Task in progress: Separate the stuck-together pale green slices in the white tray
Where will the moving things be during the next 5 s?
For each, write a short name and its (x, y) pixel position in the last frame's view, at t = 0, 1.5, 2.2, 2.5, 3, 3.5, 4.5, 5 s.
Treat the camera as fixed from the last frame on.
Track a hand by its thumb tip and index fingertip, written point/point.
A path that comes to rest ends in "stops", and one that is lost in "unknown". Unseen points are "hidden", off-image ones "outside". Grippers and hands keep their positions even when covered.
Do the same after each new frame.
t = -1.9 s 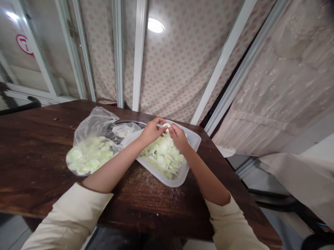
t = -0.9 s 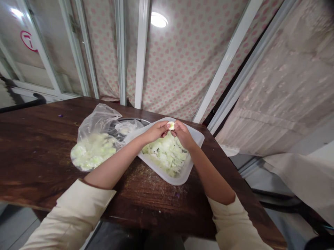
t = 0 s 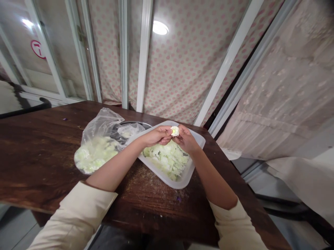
clump of stuck pale green slices: (175, 131) (168, 131) (170, 127) (170, 125) (168, 126) (168, 128) hidden hidden
left hand: (174, 132)/(170, 136) (169, 131)/(165, 137) (171, 128)/(168, 134) (171, 126)/(169, 131) (171, 127)/(167, 132) (168, 131)/(165, 135) (145, 123)/(140, 128) (128, 125)/(118, 129)
right hand: (180, 129)/(180, 135) (172, 129)/(175, 136) (175, 128)/(176, 135) (176, 125)/(175, 133) (174, 125)/(175, 134) (172, 129)/(174, 137) unknown

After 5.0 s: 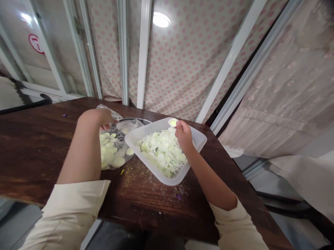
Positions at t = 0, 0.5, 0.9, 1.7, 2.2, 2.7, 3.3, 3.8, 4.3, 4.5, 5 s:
white plastic tray: (165, 151) (165, 151) (165, 151) (165, 151) (165, 151) (165, 151) (165, 151) (165, 151) (169, 150) (170, 150) (172, 148)
clump of stuck pale green slices: hidden (172, 125) (178, 121) (177, 120) (178, 123) (177, 130) (175, 122) (169, 118) (171, 120) (172, 120) (169, 125)
left hand: (127, 120)/(116, 125) (172, 123)/(166, 130) (179, 118)/(174, 126) (178, 121)/(172, 128) (180, 121)/(174, 130) unknown

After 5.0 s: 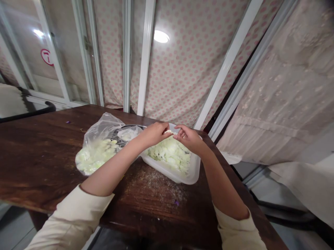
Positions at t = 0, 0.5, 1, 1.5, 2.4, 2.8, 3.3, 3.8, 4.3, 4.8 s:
left hand: (172, 133)/(168, 133) (171, 138)/(170, 136) (173, 141)/(173, 136) (175, 136)/(171, 140) (171, 138)/(163, 136) (173, 138)/(171, 135) (175, 139)/(167, 140) (173, 136)/(168, 139) stops
right hand: (175, 137)/(174, 130) (179, 130)/(178, 132) (173, 133)/(175, 136) (173, 132)/(175, 136) (172, 134)/(176, 140) (172, 134)/(175, 141) (173, 134)/(175, 140) (178, 130)/(179, 136) (176, 131)/(179, 137) (176, 132)/(179, 132)

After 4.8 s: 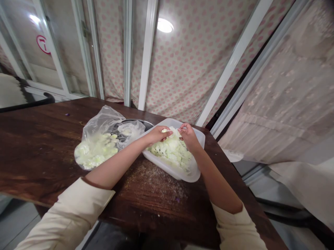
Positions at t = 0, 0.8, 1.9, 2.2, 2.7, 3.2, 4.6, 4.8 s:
clump of stuck pale green slices: (165, 131) (164, 129) (167, 135) (170, 132) (173, 129) (172, 128) (171, 130) (171, 130)
left hand: (175, 132)/(170, 135) (175, 132)/(171, 132) (171, 124)/(174, 134) (170, 122)/(175, 136) (177, 129)/(175, 134) (176, 128)/(172, 133) (177, 131)/(173, 135) (177, 132)/(173, 134)
right hand: (178, 128)/(182, 129) (177, 129)/(181, 135) (177, 128)/(178, 136) (169, 133)/(166, 133) (177, 127)/(179, 135) (184, 125)/(182, 130) (183, 125)/(182, 134) (181, 125)/(182, 135)

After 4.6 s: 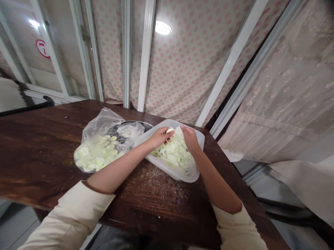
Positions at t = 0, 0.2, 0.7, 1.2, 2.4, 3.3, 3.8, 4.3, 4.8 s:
right hand: (182, 126)/(182, 135) (180, 126)/(181, 136) (179, 128)/(181, 134) (177, 129)/(178, 136) (181, 128)/(181, 134) (177, 129)/(178, 136) (175, 129)/(175, 134) (177, 129)/(177, 134) (183, 127)/(185, 135)

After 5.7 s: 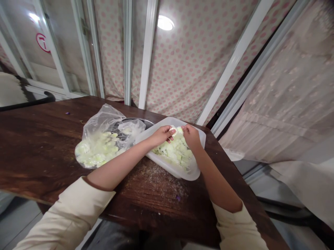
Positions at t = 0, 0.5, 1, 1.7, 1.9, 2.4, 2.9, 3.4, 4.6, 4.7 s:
clump of stuck pale green slices: (173, 130) (172, 129) (168, 129) (168, 129) (168, 129) (166, 129) (164, 127) (171, 129) stops
left hand: (176, 130)/(174, 134) (171, 133)/(168, 133) (177, 130)/(172, 132) (178, 130)/(174, 133) (178, 129)/(173, 133) (177, 129)/(172, 133) (174, 126)/(173, 131) (170, 121)/(178, 125) (174, 130)/(169, 132) (175, 129)/(169, 132)
right hand: (182, 126)/(184, 133) (177, 127)/(179, 133) (177, 128)/(179, 134) (176, 127)/(176, 132) (176, 128)/(179, 133) (183, 126)/(184, 132) (180, 126)/(183, 134) (172, 129)/(173, 134) (176, 128)/(178, 134) (177, 127)/(178, 133)

